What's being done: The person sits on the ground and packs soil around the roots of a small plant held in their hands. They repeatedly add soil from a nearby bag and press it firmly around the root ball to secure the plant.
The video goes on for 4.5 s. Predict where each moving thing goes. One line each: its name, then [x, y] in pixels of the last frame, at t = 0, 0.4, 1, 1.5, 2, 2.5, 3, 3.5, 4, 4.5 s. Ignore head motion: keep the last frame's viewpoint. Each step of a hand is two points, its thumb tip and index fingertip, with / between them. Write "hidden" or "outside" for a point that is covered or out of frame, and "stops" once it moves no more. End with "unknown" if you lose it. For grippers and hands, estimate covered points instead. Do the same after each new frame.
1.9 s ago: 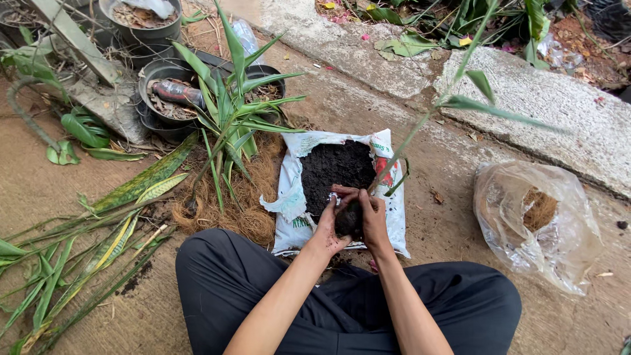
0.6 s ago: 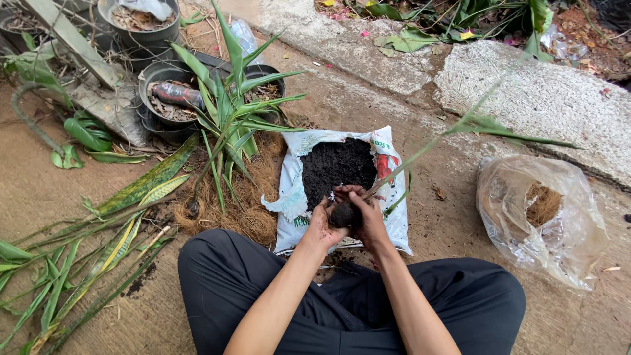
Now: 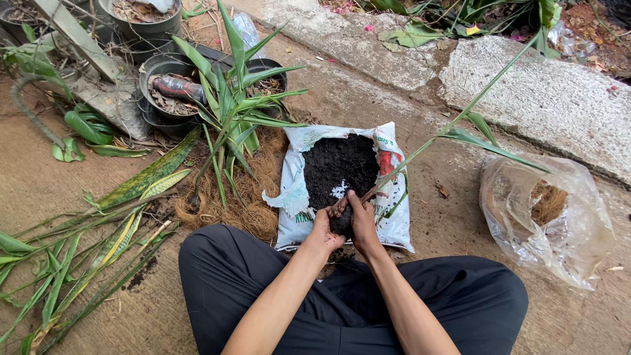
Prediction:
leafy plant with a dark soil root ball: [343, 220] [348, 208] [359, 211] [365, 214] [382, 204] [380, 202] [393, 199] [389, 199] [385, 202] [384, 203]
left hand: [332, 203]/[340, 202] [338, 189]/[342, 190] [307, 186]/[331, 182] [316, 185]/[333, 187] [310, 185]/[325, 187] [305, 185]/[322, 189] stops
right hand: [352, 193]/[342, 205] [357, 190]/[346, 190] [371, 186]/[359, 193] [365, 181]/[363, 196] [407, 178]/[384, 186] [388, 172]/[375, 183] [416, 176]/[391, 181] [408, 175]/[389, 187] [392, 175]/[381, 174] [398, 171]/[385, 186]

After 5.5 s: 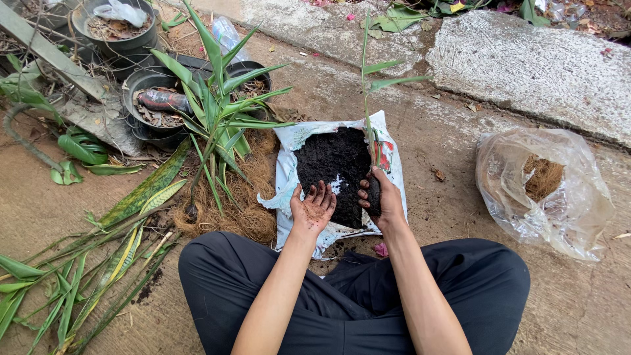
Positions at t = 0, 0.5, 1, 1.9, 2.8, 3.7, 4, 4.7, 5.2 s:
leafy plant with a dark soil root ball: [374, 193] [388, 189] [375, 201] [377, 195] [353, 180] [355, 205] [347, 216] [338, 204] [345, 210]
left hand: [300, 184]/[313, 188] [298, 185]/[313, 188] [298, 184]/[313, 188] [297, 184]/[312, 189] [297, 183]/[311, 188] [316, 182]/[349, 182] [320, 190]/[353, 190] [309, 191]/[339, 191] [310, 188]/[336, 185]
right hand: [376, 168]/[369, 177] [402, 163]/[371, 158] [368, 172]/[373, 187] [401, 162]/[377, 175] [371, 168]/[355, 165] [357, 173]/[351, 185] [344, 182]/[344, 198] [346, 183]/[331, 183] [346, 182]/[339, 193]

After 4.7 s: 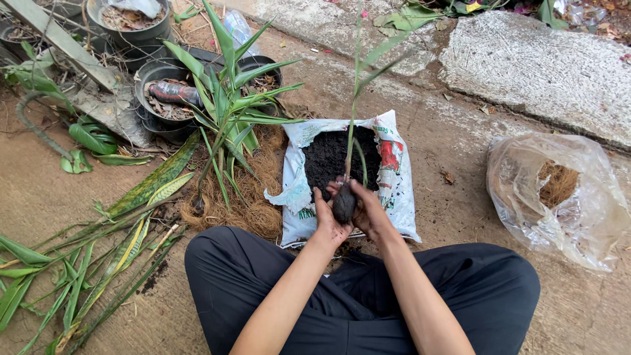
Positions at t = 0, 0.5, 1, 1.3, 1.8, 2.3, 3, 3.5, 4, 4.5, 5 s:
leafy plant with a dark soil root ball: [344, 203] [351, 209] [347, 214] [344, 214] [369, 186] [375, 201] [375, 190] [374, 200] [353, 210] [344, 216] [347, 216]
left hand: [315, 188]/[346, 190] [317, 186]/[343, 184] [316, 194]/[338, 187] [315, 198]/[337, 196] [287, 181]/[309, 175] [295, 181]/[320, 176] [296, 180]/[322, 177] [299, 181]/[324, 179] [330, 183]/[360, 177] [327, 190]/[354, 185] [324, 183]/[351, 180]
right hand: [354, 181]/[338, 181] [353, 180]/[346, 191] [350, 189]/[344, 199] [346, 194]/[339, 202] [386, 165]/[360, 156] [374, 175]/[370, 185] [383, 175]/[369, 171] [373, 171]/[369, 184] [348, 185]/[346, 190] [336, 192]/[340, 201] [349, 187]/[345, 196]

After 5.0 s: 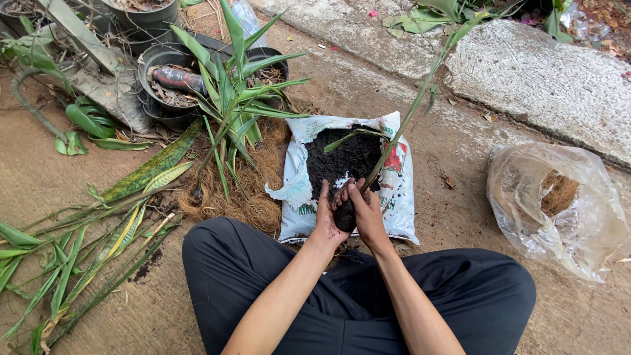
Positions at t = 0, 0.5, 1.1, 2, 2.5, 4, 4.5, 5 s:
leafy plant with a dark soil root ball: [345, 215] [343, 215] [358, 186] [377, 201] [372, 178] [380, 198] [380, 198] [364, 180]
left hand: [324, 181]/[352, 179] [323, 181]/[347, 178] [291, 180]/[314, 176] [297, 178]/[322, 180] [299, 179]/[321, 182] [299, 181]/[321, 184] [306, 183]/[327, 189] [307, 181]/[328, 188]
right hand: [350, 186]/[345, 195] [351, 189]/[343, 194] [373, 176]/[355, 165] [379, 176]/[378, 188] [388, 165]/[371, 158] [385, 172]/[372, 183] [384, 170]/[375, 184] [383, 170]/[363, 160]

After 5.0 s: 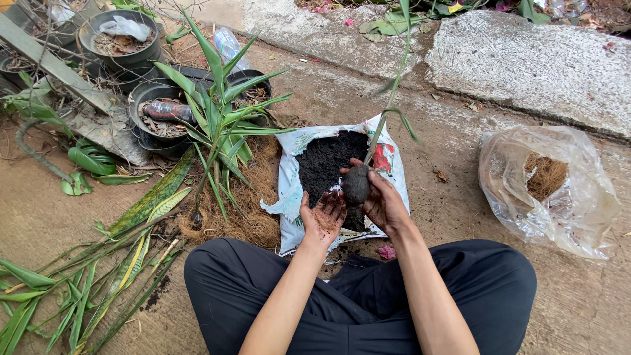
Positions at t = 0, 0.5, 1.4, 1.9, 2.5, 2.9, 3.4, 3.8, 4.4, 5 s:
leafy plant with a dark soil root ball: [356, 184] [372, 203] [372, 199] [369, 206] [376, 191] [353, 211] [344, 218] [344, 220] [348, 221] [346, 212]
left hand: [304, 192]/[326, 196] [305, 192]/[326, 197] [304, 192]/[325, 196] [304, 192]/[324, 197] [305, 192]/[326, 194] [324, 189]/[353, 194] [323, 200]/[352, 191] [323, 199]/[351, 191] [334, 192]/[361, 190] [323, 192]/[345, 186]
right hand: [373, 172]/[353, 165] [371, 173]/[369, 184] [383, 174]/[369, 183] [364, 178]/[362, 190] [392, 170]/[360, 165] [356, 177]/[353, 190] [337, 192]/[340, 205] [344, 191]/[340, 207] [342, 193]/[341, 216] [358, 182]/[348, 187]

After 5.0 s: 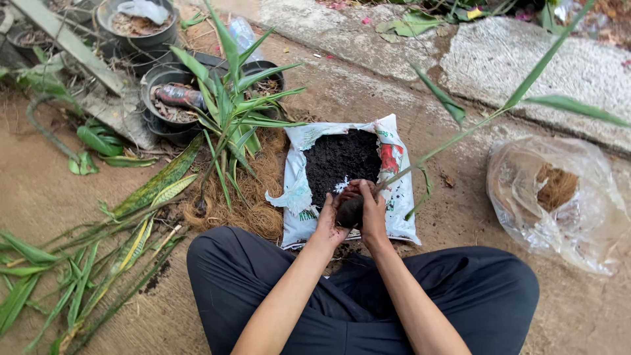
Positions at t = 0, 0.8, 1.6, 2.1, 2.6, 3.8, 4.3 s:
leafy plant with a dark soil root ball: [350, 210] [382, 183] [362, 207] [348, 220] [351, 219] [348, 215] [346, 226]
left hand: [328, 189]/[351, 185] [291, 177]/[310, 175] [331, 193]/[351, 206] [326, 194]/[353, 190] [327, 198]/[353, 200] [334, 192]/[355, 192] [325, 202]/[349, 199]
right hand: [364, 182]/[354, 186] [402, 165]/[374, 154] [362, 179]/[358, 191] [349, 186]/[345, 201] [353, 182]/[354, 202] [350, 191]/[345, 197] [343, 196]/[345, 217]

